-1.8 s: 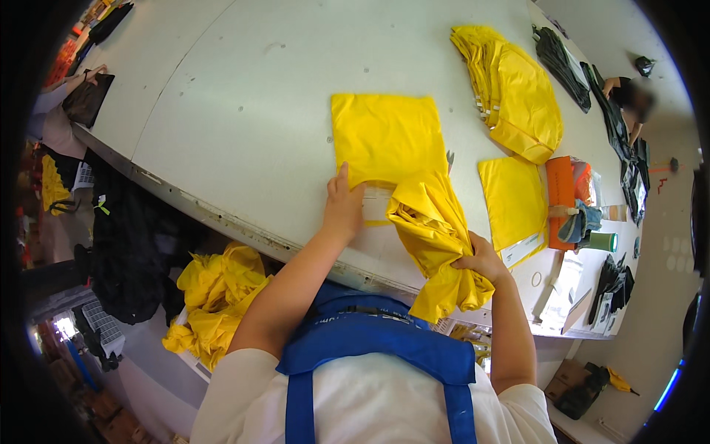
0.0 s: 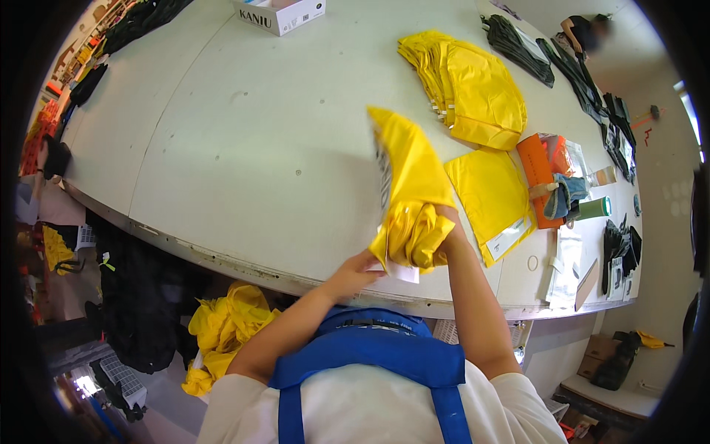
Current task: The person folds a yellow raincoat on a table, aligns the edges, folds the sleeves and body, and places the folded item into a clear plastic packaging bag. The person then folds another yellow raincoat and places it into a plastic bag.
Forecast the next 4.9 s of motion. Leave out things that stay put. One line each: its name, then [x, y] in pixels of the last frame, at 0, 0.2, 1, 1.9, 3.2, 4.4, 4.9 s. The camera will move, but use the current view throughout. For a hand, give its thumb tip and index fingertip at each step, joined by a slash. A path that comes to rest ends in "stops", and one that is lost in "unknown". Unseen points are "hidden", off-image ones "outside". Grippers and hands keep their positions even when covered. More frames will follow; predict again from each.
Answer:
yellow raincoat: [417, 231] [392, 251] [393, 271] [374, 264] [358, 248] hidden hidden
yellow packaging pouch: [407, 178] [389, 196] [388, 211] [377, 209] [395, 265] [318, 154] [317, 148]
left hand: [383, 270]/[388, 247] [368, 229]/[389, 225] [378, 262]/[370, 239] [366, 277]/[359, 254] [358, 260]/[336, 240] [338, 232]/[339, 211] [321, 206]/[320, 200]
right hand: [422, 193]/[416, 185] [409, 206]/[415, 187] [387, 229]/[391, 201] [353, 207]/[355, 186] [360, 225]/[360, 204] [390, 239]/[381, 226] [350, 224]/[333, 213]

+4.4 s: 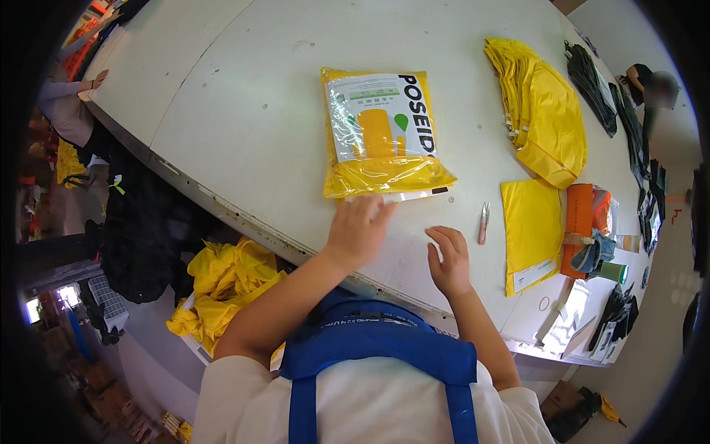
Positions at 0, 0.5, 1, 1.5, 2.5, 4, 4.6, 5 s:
yellow raincoat: hidden hidden hidden hidden [391, 248] [411, 260] [397, 268] [393, 263]
yellow packaging pouch: [383, 135] [383, 128] [382, 126] [382, 130] [417, 272] [427, 275] [418, 270] [418, 262]
left hand: [382, 225]/[390, 204] [371, 192]/[372, 186] [379, 199]/[381, 191] [374, 201]/[396, 181] [400, 241]/[379, 229] [403, 236]/[407, 235] [400, 216]/[397, 209] [375, 231]/[373, 222]
right hand: [432, 247]/[429, 232] [397, 221]/[384, 205] [375, 182]/[373, 159] [450, 173]/[446, 163] [407, 218]/[416, 196] [439, 225]/[434, 216] [413, 223]/[417, 217] [423, 207]/[432, 199]

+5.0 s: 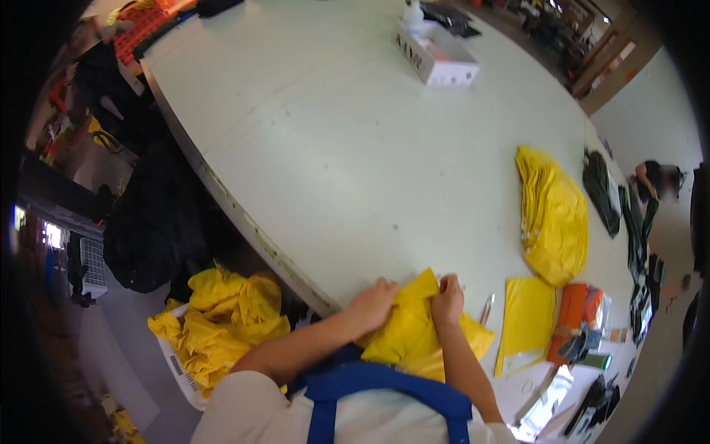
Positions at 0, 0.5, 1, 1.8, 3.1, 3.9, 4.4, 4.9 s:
yellow raincoat: [402, 331] [416, 305] [431, 289] hidden hidden hidden hidden hidden
yellow packaging pouch: [424, 333] [443, 318] [445, 319] [442, 316] [443, 321] [450, 324] stops
left hand: [392, 301]/[391, 293] [383, 320]/[380, 312] [390, 315]/[388, 303] [404, 302]/[403, 286] [411, 304]/[412, 295] [424, 306]/[423, 298] stops
right hand: [435, 288]/[445, 282] [391, 337]/[391, 327] [396, 316]/[404, 297] [410, 318]/[431, 289] [390, 348]/[395, 340] [394, 340]/[405, 332] [386, 349]/[391, 338] [411, 333]/[413, 329]

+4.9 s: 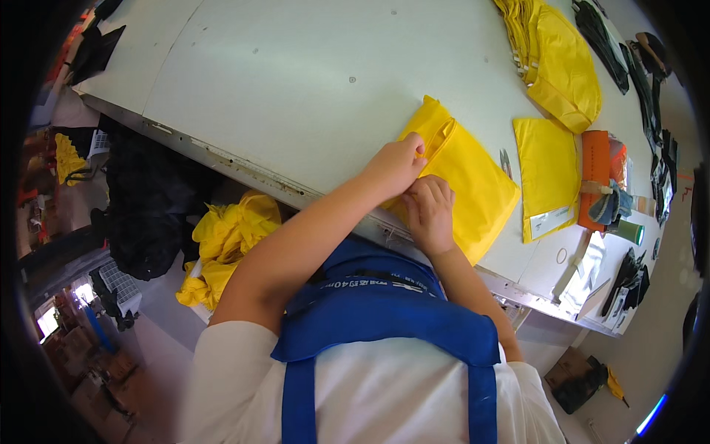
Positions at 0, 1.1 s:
yellow packaging pouch: [457, 182] [486, 209]
left hand: [421, 160]/[417, 149] [434, 237]/[447, 187]
right hand: [409, 200]/[410, 194] [453, 236]/[484, 217]

